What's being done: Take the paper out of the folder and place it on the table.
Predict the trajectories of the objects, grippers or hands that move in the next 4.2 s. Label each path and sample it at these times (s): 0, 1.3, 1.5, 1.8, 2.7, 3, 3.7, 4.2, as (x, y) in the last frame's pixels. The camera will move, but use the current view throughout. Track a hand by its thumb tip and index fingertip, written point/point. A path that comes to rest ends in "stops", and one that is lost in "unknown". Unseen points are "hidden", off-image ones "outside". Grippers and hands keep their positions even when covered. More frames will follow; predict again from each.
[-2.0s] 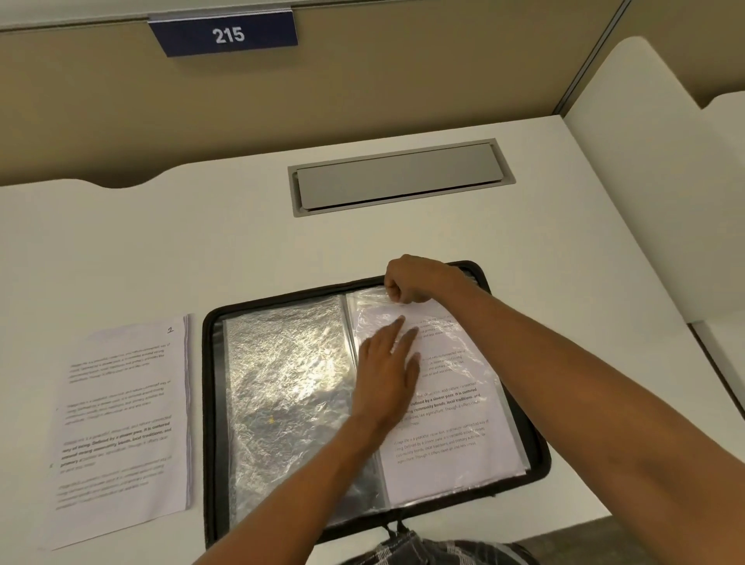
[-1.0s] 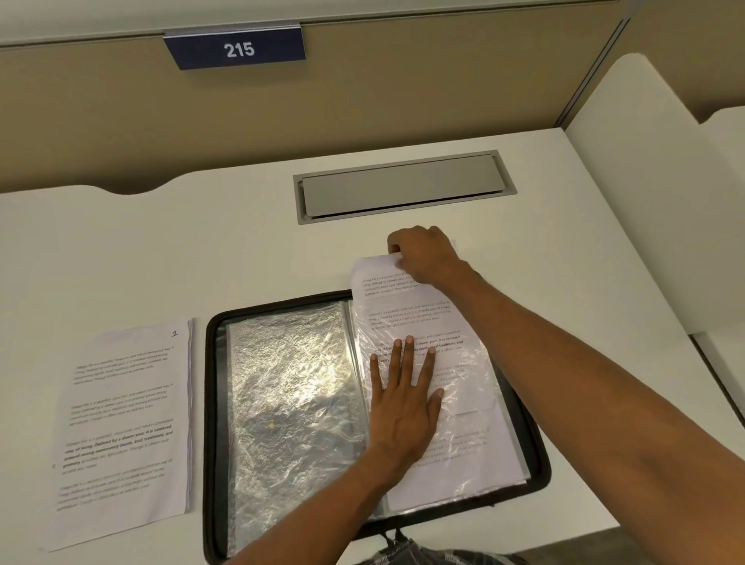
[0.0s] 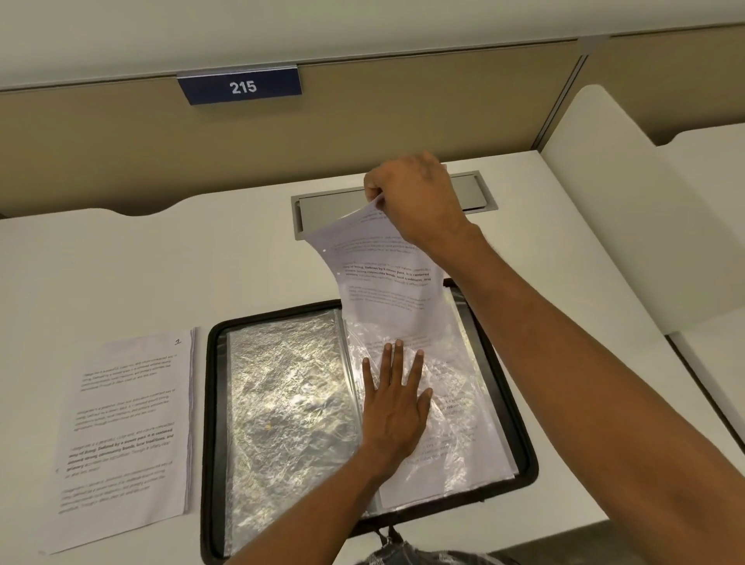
printed paper sheet marked 6: (389, 277) (194, 380) (162, 391) (132, 410) (130, 427) (134, 428) (126, 433) (126, 433)
left hand: (425, 388)/(415, 354) (143, 395)/(149, 390) (101, 406)/(112, 403) (68, 427)/(79, 420) (59, 439)/(48, 434) (86, 444)/(64, 422) (219, 418)/(199, 382) (395, 433)/(386, 391)
right hand: (389, 196)/(381, 203) (222, 316)/(222, 313) (195, 326)/(214, 302) (183, 410)/(188, 393) (183, 411)/(190, 401) (171, 420)/(184, 402) (294, 418)/(295, 399) (413, 433)/(415, 400)

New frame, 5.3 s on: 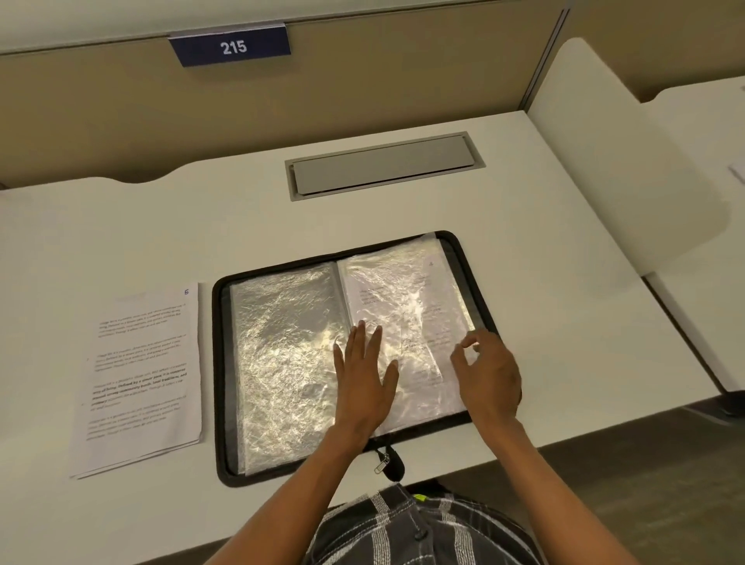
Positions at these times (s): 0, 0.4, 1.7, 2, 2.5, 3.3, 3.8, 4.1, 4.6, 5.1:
printed paper sheet marked 4: hidden (421, 338) (421, 338) (421, 338) (421, 338) (421, 338) (417, 332) (406, 304) (405, 291) (385, 207)
clear plastic sleeve: (407, 333) (347, 325) (296, 364) stops
left hand: (392, 355)/(377, 325) (341, 325)/(346, 327) (366, 322)/(361, 294) (367, 325)/(355, 298) (364, 300)/(355, 277) (370, 258)/(371, 255) (371, 276)/(370, 261) (428, 334)/(427, 302) (436, 340)/(433, 308) (440, 340)/(437, 309)
right hand: (455, 350)/(458, 350) (350, 380)/(355, 375) (388, 329)/(384, 303) (387, 300)/(376, 278) (405, 251)/(396, 250) (382, 235)/(373, 242) (393, 260)/(385, 264) (386, 240)/(377, 242) (394, 240)/(384, 231) (391, 159)/(386, 162)

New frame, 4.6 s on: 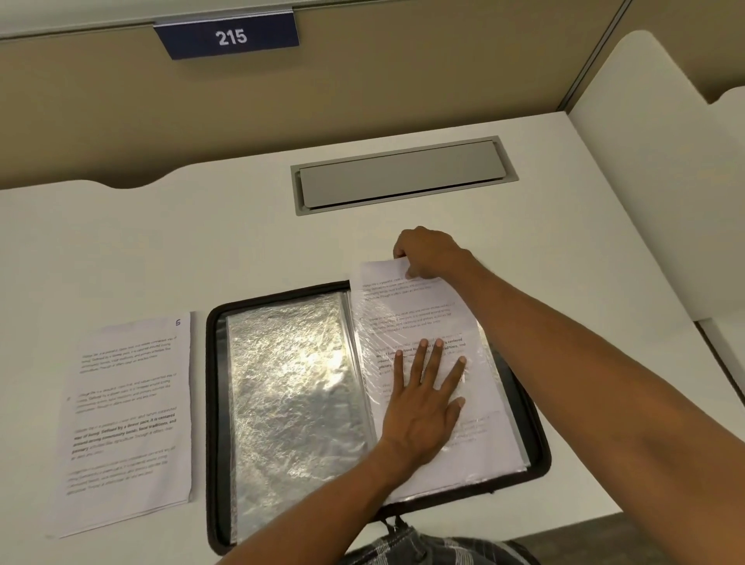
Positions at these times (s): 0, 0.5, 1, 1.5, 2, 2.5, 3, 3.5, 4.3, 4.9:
printed paper sheet marked 4: (424, 338) (407, 256) (363, 232) (294, 310) (195, 351) (146, 428) (111, 424) (129, 422) stops
left hand: (457, 394)/(455, 356) (461, 395)/(459, 357) (456, 387)/(455, 351) (273, 333)/(247, 305) (166, 381)/(174, 370) (82, 458)/(94, 450) (37, 452)/(35, 444) (74, 442)/(47, 424) (212, 424)/(195, 392) (393, 446)/(392, 400)
right hand: (412, 272)/(401, 260) (416, 188)/(410, 193) (379, 161)/(375, 167) (314, 261)/(307, 265) (240, 325)/(276, 246) (213, 423)/(211, 421) (188, 419)/(189, 413) (184, 429)/(181, 402) (285, 425)/(275, 405) (444, 413)/(444, 384)

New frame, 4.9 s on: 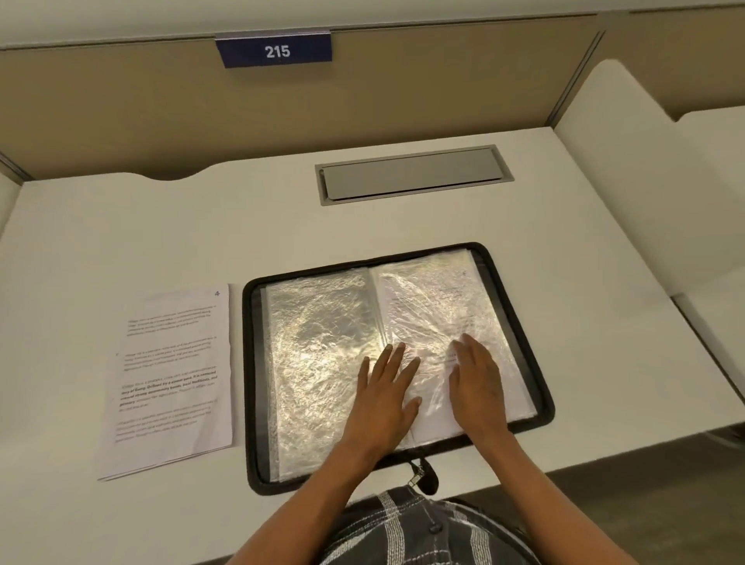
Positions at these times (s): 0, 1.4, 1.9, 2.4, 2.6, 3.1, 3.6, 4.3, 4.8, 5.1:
clear plastic sleeve: (449, 345) (381, 348) (330, 373) stops
left hand: (416, 394)/(414, 356) (369, 338)/(372, 342) (290, 358)/(295, 357) (297, 357)/(284, 320) (396, 337)/(392, 304) (398, 333)/(386, 305) (395, 291)/(389, 269) (406, 266)/(407, 262) (404, 275)/(407, 272) (407, 289)/(409, 275)
right hand: (459, 370)/(458, 345) (369, 379)/(370, 375) (371, 374)/(371, 368) (442, 352)/(438, 341) (442, 336)/(440, 318) (463, 286)/(471, 273) (471, 267)/(473, 270) (472, 271)/(477, 269) (411, 252)/(402, 260) (418, 264)/(415, 268)

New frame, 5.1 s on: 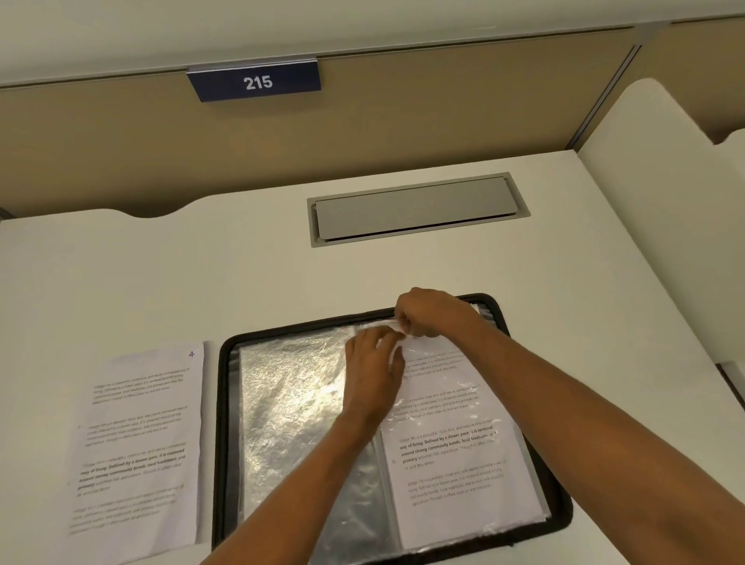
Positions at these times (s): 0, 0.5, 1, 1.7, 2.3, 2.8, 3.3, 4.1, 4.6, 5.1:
printed paper sheet marked 6: (456, 431) (448, 410) (435, 377) (414, 290) (363, 339) (273, 432) (129, 443) (109, 467) (122, 468) (121, 470)
left hand: (402, 357)/(404, 340) (455, 435)/(452, 396) (455, 439)/(453, 397) (457, 438)/(454, 399) (394, 402)/(384, 373) (236, 416)/(235, 401) (95, 470)/(102, 453) (60, 471)/(63, 466) (86, 470)/(67, 448) (92, 463)/(76, 442)
right hand: (415, 325)/(412, 329) (429, 306)/(412, 312) (419, 295)/(406, 286) (420, 208)/(411, 217) (404, 283)/(393, 292) (289, 362)/(278, 363) (230, 426)/(249, 396) (191, 467)/(197, 465) (186, 471)/(190, 437) (186, 474)/(188, 428)

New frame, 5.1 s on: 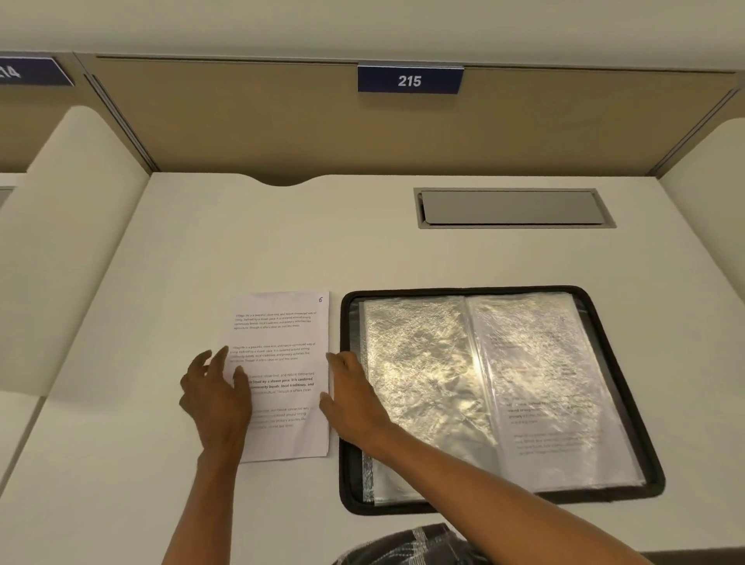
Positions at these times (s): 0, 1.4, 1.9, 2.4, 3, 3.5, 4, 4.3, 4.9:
clear plastic sleeve: (548, 389) (548, 389) (554, 392) (520, 374) (440, 401) (443, 400) (452, 399) stops
left hand: (239, 374)/(225, 355) (522, 420)/(517, 383) (522, 419)/(517, 381) (507, 352)/(512, 356) (388, 363)/(388, 360) (381, 366)/(372, 357) (400, 363)/(380, 341) (519, 407)/(515, 375) (522, 417)/(519, 387)
right hand: (325, 391)/(326, 355) (588, 398)/(604, 382) (610, 395)/(616, 395) (508, 389)/(518, 387) (540, 388)/(542, 388) (573, 403)/(581, 383) (599, 393)/(609, 379) (604, 392)/(605, 388) (579, 339)/(592, 331)

